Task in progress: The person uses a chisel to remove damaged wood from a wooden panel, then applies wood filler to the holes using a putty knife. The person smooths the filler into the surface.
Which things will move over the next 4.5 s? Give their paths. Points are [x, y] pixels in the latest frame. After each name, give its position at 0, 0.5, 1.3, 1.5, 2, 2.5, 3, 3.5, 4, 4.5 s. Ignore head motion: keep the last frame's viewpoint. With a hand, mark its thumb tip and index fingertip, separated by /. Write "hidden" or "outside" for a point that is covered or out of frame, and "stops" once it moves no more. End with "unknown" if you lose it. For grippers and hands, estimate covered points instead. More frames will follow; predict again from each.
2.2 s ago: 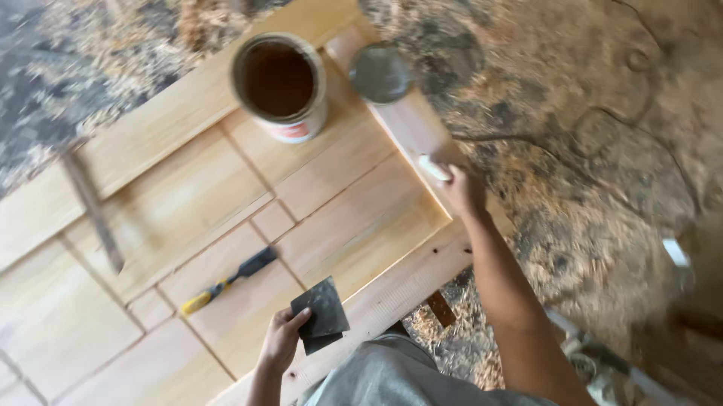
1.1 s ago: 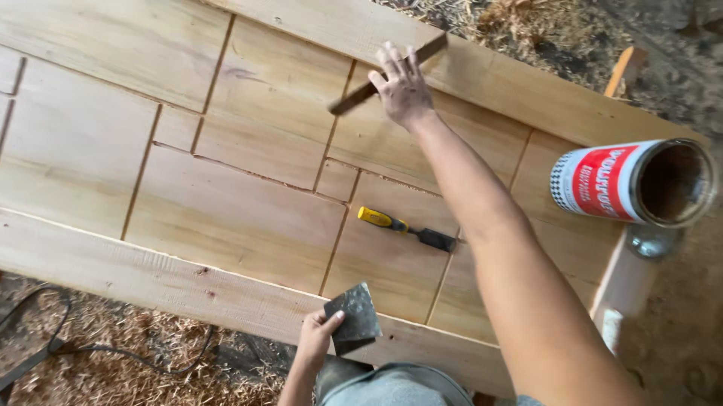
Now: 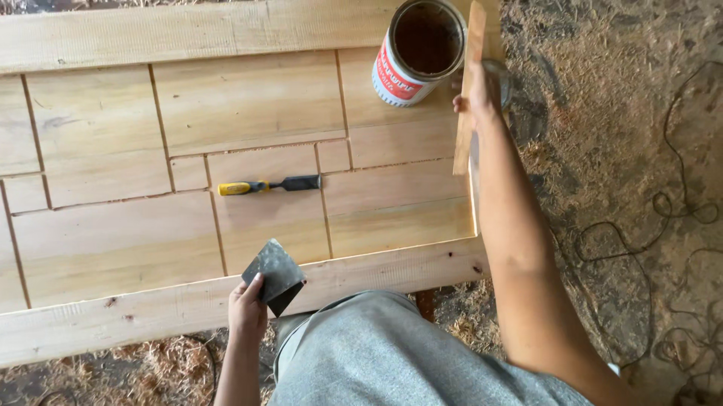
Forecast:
flat wooden stick: [469, 88] [516, 78] [491, 26] [516, 40] [524, 53] [522, 109] [518, 186] [546, 192] [584, 167] [557, 104]
square metal scraper blade: [273, 271] [335, 190] [348, 138] [357, 121] [377, 113] [401, 127] [408, 181] [415, 201] [402, 199] [393, 205]
square metal scraper blade: [282, 300] [340, 222] [351, 171] [359, 158] [380, 143] [399, 161] [399, 222] [401, 241] [387, 231] hidden
left hand: [257, 275]/[264, 273] [319, 199]/[327, 194] [332, 142]/[341, 145] [339, 127]/[348, 132] [364, 113]/[368, 121] [382, 127]/[392, 134] [384, 180]/[395, 188] [389, 196]/[404, 198] [381, 187]/[395, 187] [375, 199]/[384, 204]
right hand: [474, 66]/[468, 72] [506, 74]/[497, 66] [456, 33]/[457, 30] [498, 37]/[494, 33] [531, 53]/[524, 46] [537, 115]/[529, 108] [512, 190]/[510, 179] [537, 196]/[518, 193] [556, 171]/[544, 166] [544, 92]/[534, 96]

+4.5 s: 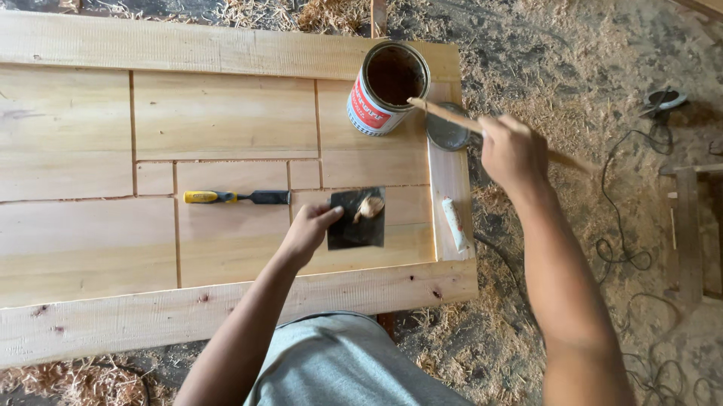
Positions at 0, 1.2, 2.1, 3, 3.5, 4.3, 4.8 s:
flat wooden stick: [502, 135] [461, 82] [520, 169] [530, 186] [552, 182] [519, 187] [538, 129]
square metal scraper blade: [357, 217] [339, 144] [384, 148] [390, 172] [386, 172] [392, 171] [382, 161]
square metal scraper blade: hidden [336, 172] [371, 194] [382, 217] [377, 218] [385, 213] [374, 203]
left hand: [340, 209]/[348, 216] [323, 143]/[329, 150] [358, 147]/[373, 148] [361, 170]/[374, 172] [360, 173]/[372, 175] [366, 168]/[376, 173] [358, 161]/[367, 161]
right hand: [490, 124]/[483, 127] [470, 81]/[466, 80] [480, 154]/[472, 145] [518, 186]/[500, 184] [537, 181]/[519, 174] [514, 189]/[499, 185] [524, 151]/[528, 148]

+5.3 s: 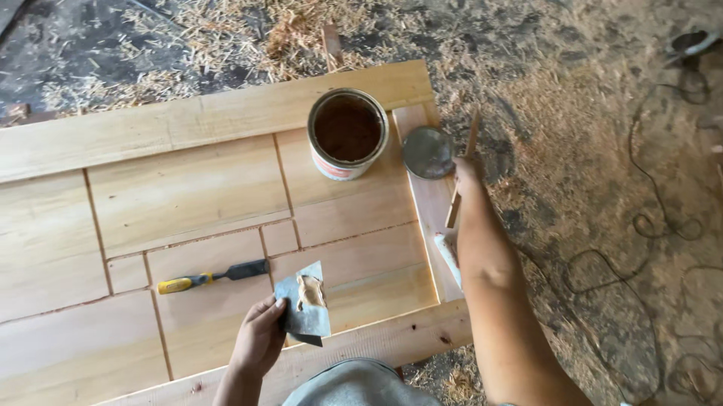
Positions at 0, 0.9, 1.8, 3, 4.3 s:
flat wooden stick: [463, 169] [475, 145] [341, 160] hidden [382, 163]
round metal can lid: [429, 152] [440, 150] [334, 132] hidden hidden
square metal scraper blade: [303, 300] [288, 295] [275, 322] [301, 367] [299, 371]
square metal scraper blade: [306, 338] [291, 332] [282, 358] [382, 391] [518, 372]
left hand: [283, 301]/[297, 296] [266, 297]/[281, 290] [252, 331]/[264, 323] [286, 366]/[295, 363] [461, 265]/[438, 257]
right hand: [452, 150]/[460, 151] [459, 147]/[461, 145] [332, 165]/[332, 157] [383, 402]/[383, 392] [507, 373]/[511, 364]

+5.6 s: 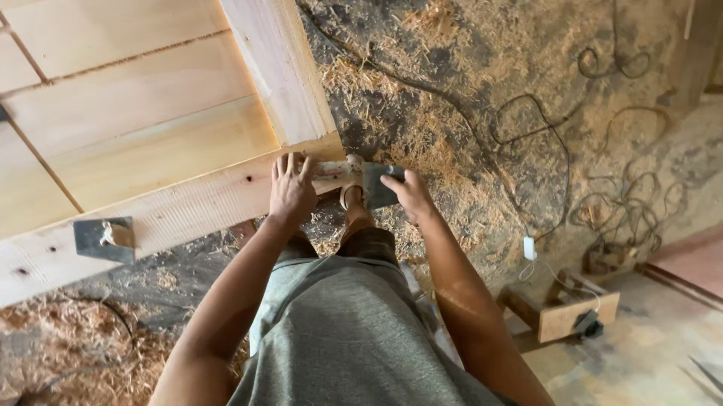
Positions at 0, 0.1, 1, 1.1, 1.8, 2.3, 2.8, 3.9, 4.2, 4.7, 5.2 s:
white hardener tube: [328, 170] [335, 170] [317, 159] [315, 159] [313, 157] [312, 158] [309, 161] [331, 168] [303, 136] outside [241, 2]
square metal scraper blade: [383, 185] [387, 182] [376, 172] [375, 172] [377, 171] [377, 170] [377, 169] [409, 184] [409, 178] [408, 189] [345, 161]
left hand: [304, 187]/[313, 163] [318, 189]/[319, 159] [318, 122]/[302, 109] [317, 122]/[301, 109] [318, 121]/[301, 109] [320, 121]/[302, 108] [318, 121]/[302, 108] [322, 169]/[309, 144] [290, 156]/[287, 136] [252, 13]/[232, 10] [312, 169]/[324, 173]
right hand: [385, 181]/[387, 184] [387, 172]/[386, 171] [378, 167]/[376, 170] [377, 165]/[375, 169] [378, 165]/[374, 167] [376, 162]/[373, 166] [377, 162]/[374, 164] [412, 178]/[404, 176] [413, 171]/[408, 165] [416, 180]/[411, 174] [360, 174]/[352, 166]

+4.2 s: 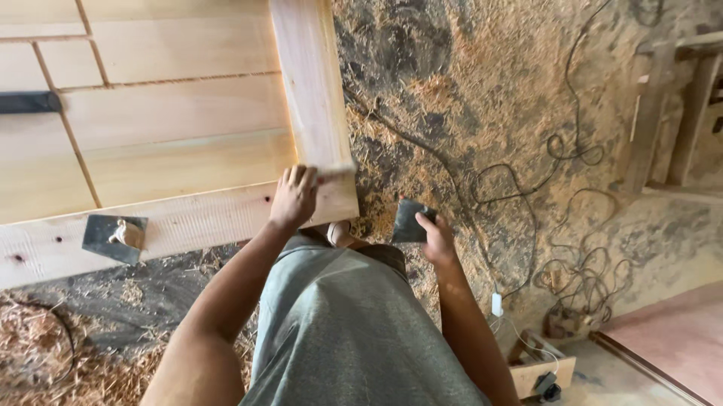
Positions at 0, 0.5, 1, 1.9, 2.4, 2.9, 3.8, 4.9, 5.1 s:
white hardener tube: [330, 171] [302, 43] [298, 58] stops
square metal scraper blade: [115, 238] [115, 238] [115, 238] [115, 238] [115, 238] [124, 237] [174, 279] [212, 296] [217, 296]
square metal scraper blade: [413, 221] [412, 230] [372, 198] [358, 275] [323, 289] [258, 294] [172, 320] [172, 344] [190, 335]
left hand: [315, 187]/[316, 169] [307, 68]/[290, 62] [346, 200]/[351, 205] [324, 261]/[328, 259] [175, 335]/[161, 329] [88, 259]/[62, 233] [116, 306]/[137, 275] [152, 333]/[172, 300] [155, 335]/[178, 305]
right hand: [418, 215]/[413, 209] [420, 223]/[417, 217] [383, 210]/[376, 203] [372, 277]/[370, 279] [328, 285]/[321, 276] [265, 294]/[261, 277] [184, 323]/[179, 315] [199, 357]/[184, 346] [217, 354]/[207, 349]

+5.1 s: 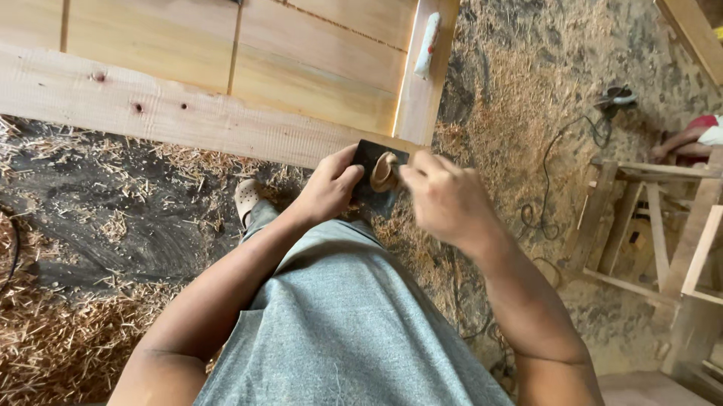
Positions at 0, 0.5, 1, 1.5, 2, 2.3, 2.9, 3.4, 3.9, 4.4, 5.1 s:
square metal scraper blade: [378, 175] [381, 180] [384, 185] [383, 181] [388, 184] [387, 186] [389, 187] [388, 181] [388, 184] stops
square metal scraper blade: [401, 171] [410, 178] [412, 189] [412, 190] [401, 199] [410, 196] [411, 190] [411, 183] [412, 185] [409, 180] [414, 199]
left hand: [358, 171]/[373, 158] [362, 171]/[378, 159] [369, 170]/[383, 163] [367, 166]/[382, 160] [371, 172]/[385, 170] [369, 172]/[382, 171] [371, 172]/[387, 168] [371, 169]/[385, 163] [371, 172]/[384, 173] [373, 174]/[385, 176] [376, 172]/[388, 169]
right hand: [427, 187]/[404, 190] [428, 189]/[415, 197] [434, 192]/[412, 188] [426, 189]/[413, 195] [431, 199]/[411, 202] [431, 199]/[416, 204] [438, 195]/[425, 202] [435, 192]/[424, 204] [437, 191]/[424, 201] [435, 190]/[423, 197] [439, 202]/[421, 207]

